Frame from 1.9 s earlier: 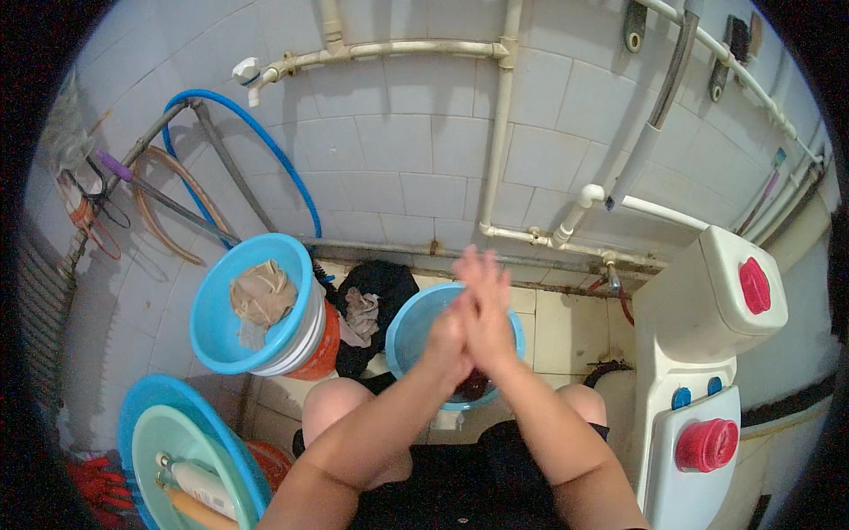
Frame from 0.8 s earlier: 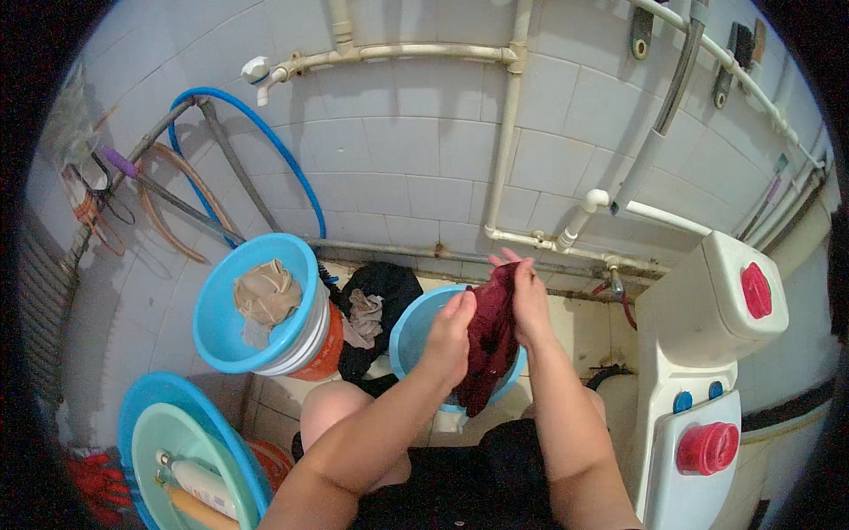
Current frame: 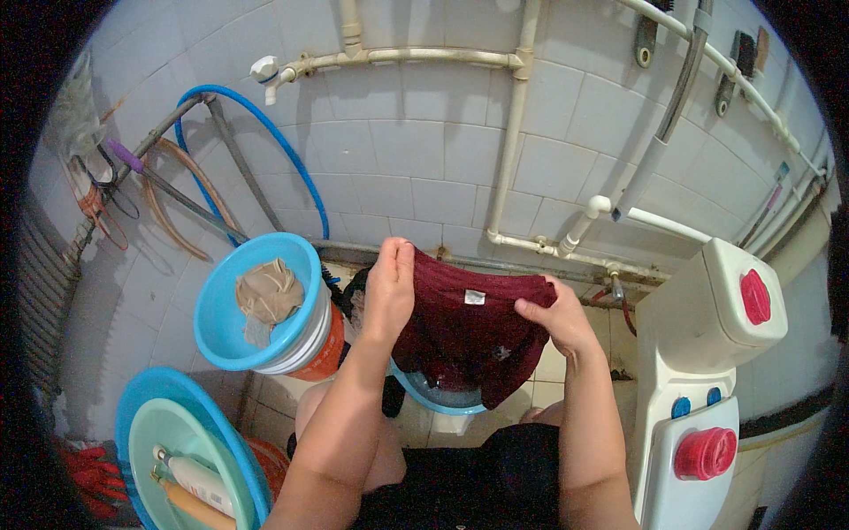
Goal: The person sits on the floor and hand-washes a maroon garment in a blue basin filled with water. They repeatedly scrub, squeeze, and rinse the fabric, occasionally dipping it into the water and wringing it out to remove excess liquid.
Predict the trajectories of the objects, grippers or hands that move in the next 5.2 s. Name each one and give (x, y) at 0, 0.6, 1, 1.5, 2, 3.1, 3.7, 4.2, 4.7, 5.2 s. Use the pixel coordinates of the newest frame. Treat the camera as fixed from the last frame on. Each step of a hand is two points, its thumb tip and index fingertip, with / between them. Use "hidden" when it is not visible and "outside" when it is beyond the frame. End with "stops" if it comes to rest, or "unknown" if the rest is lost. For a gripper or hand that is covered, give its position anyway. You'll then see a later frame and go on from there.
maroon garment: (467, 331) (471, 327) (483, 388) (495, 348) (497, 333) (476, 386) (494, 375) (488, 339) (505, 341) (474, 383)
left hand: (414, 248)/(409, 245) (420, 257)/(443, 255) (477, 295)/(499, 284) (487, 301)/(507, 290) (466, 287)/(496, 286) (477, 304)/(493, 289) (488, 311)/(507, 303) (459, 284)/(484, 288) (494, 311)/(501, 306) (480, 296)/(503, 284)
right hand: (516, 304)/(521, 283) (527, 286)/(530, 281) (481, 293)/(490, 257) (505, 271)/(507, 246) (548, 257)/(515, 246) (470, 313)/(474, 278) (504, 279)/(501, 254) (526, 269)/(508, 268) (584, 259)/(562, 265) (479, 296)/(478, 265)

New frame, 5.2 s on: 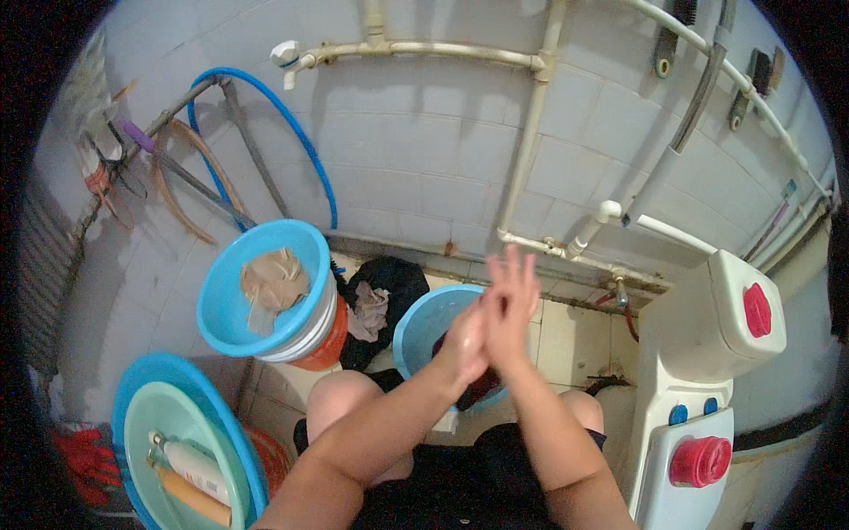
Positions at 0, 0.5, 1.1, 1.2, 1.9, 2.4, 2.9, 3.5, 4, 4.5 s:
maroon garment: (480, 379) (503, 343) (481, 341) (493, 366) (516, 334) (521, 324) (474, 344) (505, 358) (508, 330) (493, 353)
left hand: (491, 292)/(514, 282) (493, 300)/(512, 292) (479, 294)/(496, 276) (496, 293)/(510, 285) (488, 324)/(487, 292) (493, 279)/(487, 274) (475, 286)/(496, 270) (504, 297)/(514, 282) (490, 288)/(507, 283) (432, 275)/(460, 267)
right hand: (490, 292)/(490, 262) (524, 268)/(529, 244) (489, 297)/(492, 263) (494, 287)/(497, 257) (612, 265)/(579, 258) (629, 266)/(595, 253) (457, 323)/(456, 282) (507, 279)/(508, 249) (553, 253)/(535, 238) (432, 342)/(417, 306)

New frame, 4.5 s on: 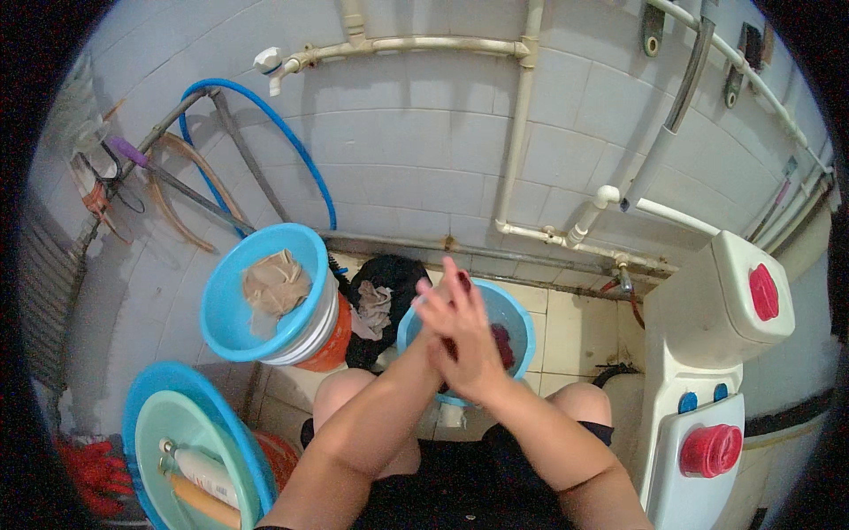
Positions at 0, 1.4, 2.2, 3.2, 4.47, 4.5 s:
maroon garment: (497, 346) (490, 366) (477, 323) (457, 293) (427, 290) (432, 293)
left hand: (435, 269)/(463, 260) (484, 277)/(502, 282) (452, 247)/(478, 256) (408, 222)/(425, 221) (346, 231)/(358, 215) (342, 230)/(355, 215)
right hand: (435, 336)/(420, 301) (494, 275)/(488, 254) (501, 289)/(486, 269) (536, 308)/(536, 290) (496, 297)/(488, 299) (507, 288)/(497, 292)

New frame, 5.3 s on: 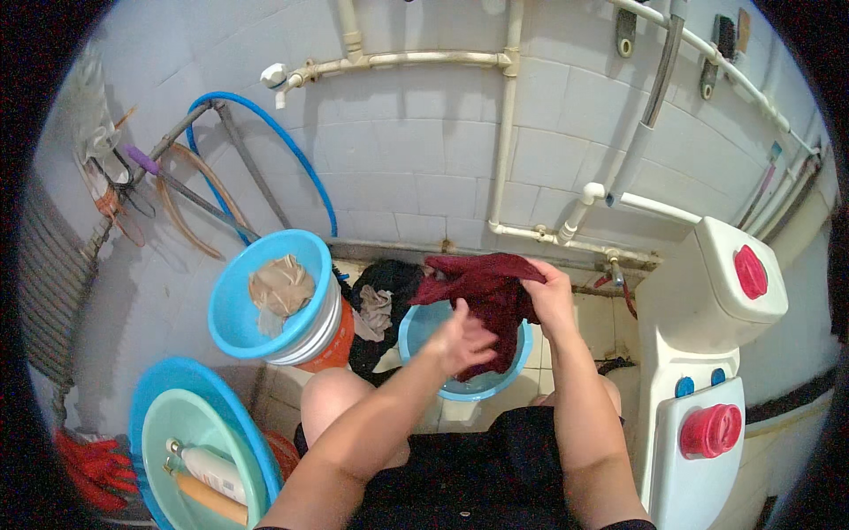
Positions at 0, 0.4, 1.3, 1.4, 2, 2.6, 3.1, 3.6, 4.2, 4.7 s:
maroon garment: (488, 298) (500, 294) (537, 306) (532, 304) (524, 303) (519, 300) (465, 309) (456, 293) (479, 301) (450, 303)
left hand: (461, 297)/(481, 321) (468, 269)/(513, 265) (522, 277)/(544, 277) (516, 275)/(539, 275) (506, 275)/(528, 274) (506, 275)/(525, 271) (495, 288)/(518, 283) (485, 274)/(484, 273) (506, 316)/(512, 326) (458, 275)/(505, 288)
right hand: (518, 276)/(514, 262) (528, 352)/(505, 337) (718, 433)/(719, 427) (715, 432)/(715, 426) (710, 433)/(709, 430) (649, 322)/(646, 312) (499, 283)/(495, 266) (521, 289)/(515, 287) (520, 260)/(517, 262) (457, 323)/(460, 306)

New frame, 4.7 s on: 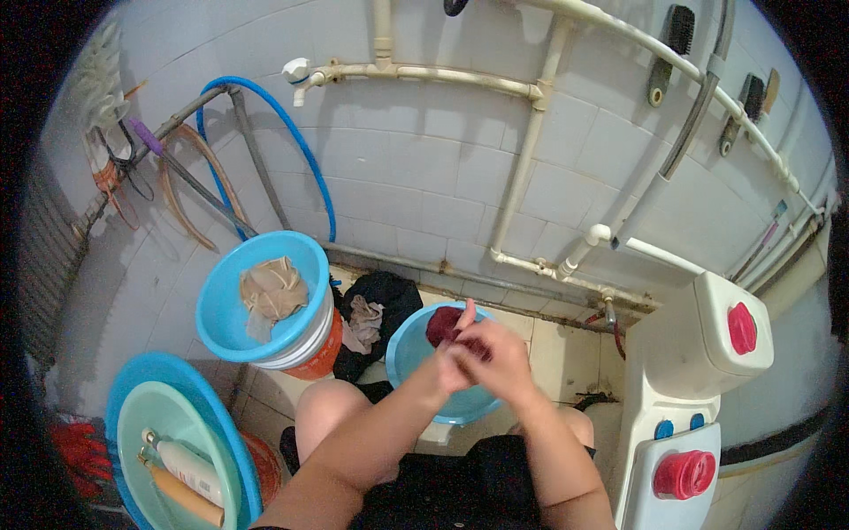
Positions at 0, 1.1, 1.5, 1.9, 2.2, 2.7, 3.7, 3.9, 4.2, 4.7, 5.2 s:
maroon garment: (451, 331) (431, 339) (454, 319) (480, 339) (476, 317) (453, 312) (442, 299) (451, 307) (496, 324) (462, 328) (461, 314)
left hand: (462, 304)/(506, 321) (456, 321)/(475, 301) (470, 294)/(483, 286) (475, 329)/(509, 352) (475, 299)/(502, 295) (468, 308)/(495, 299) (480, 317)/(483, 271) (484, 331)/(498, 329) (468, 303)/(520, 323) (492, 319)/(507, 320) (480, 304)/(491, 304)
right hand: (457, 353)/(462, 337) (457, 332)/(460, 302) (517, 311)/(498, 309) (525, 290)/(524, 303) (445, 379)/(435, 355) (464, 338)/(461, 305) (508, 320)/(493, 313) (534, 296)/(530, 285) (486, 336)/(487, 333) (498, 297)/(500, 293) (512, 307)/(503, 306)

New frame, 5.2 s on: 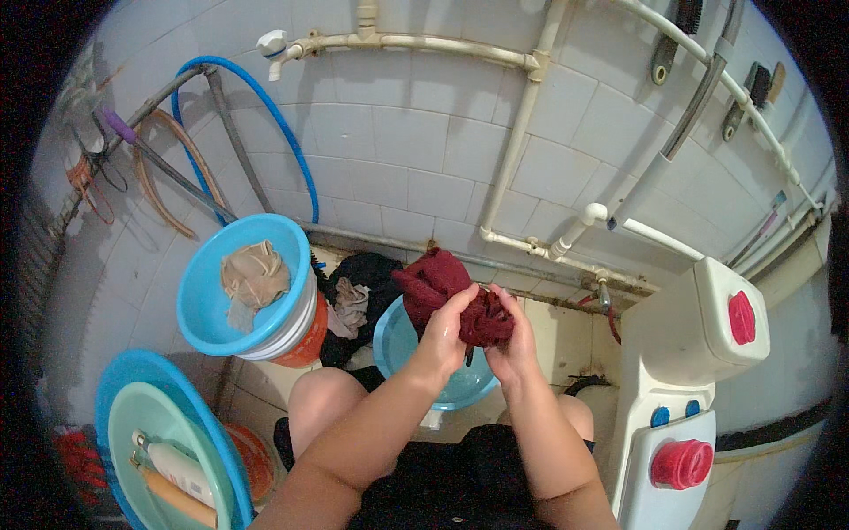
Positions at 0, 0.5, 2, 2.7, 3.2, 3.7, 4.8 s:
maroon garment: (448, 299) (448, 302) (463, 303) (459, 320) (420, 305) (473, 321) (488, 304)
left hand: (469, 288)/(481, 287) (481, 305)/(494, 293) (471, 292)/(485, 284) (446, 279)/(476, 293) (449, 302)/(465, 299) (439, 298)/(464, 283) (469, 311)/(502, 330)
right hand: (503, 291)/(493, 290) (499, 285)/(496, 261) (534, 272)/(504, 270) (425, 385)/(430, 383) (456, 332)/(451, 304) (422, 349)/(419, 313) (500, 277)/(506, 274)

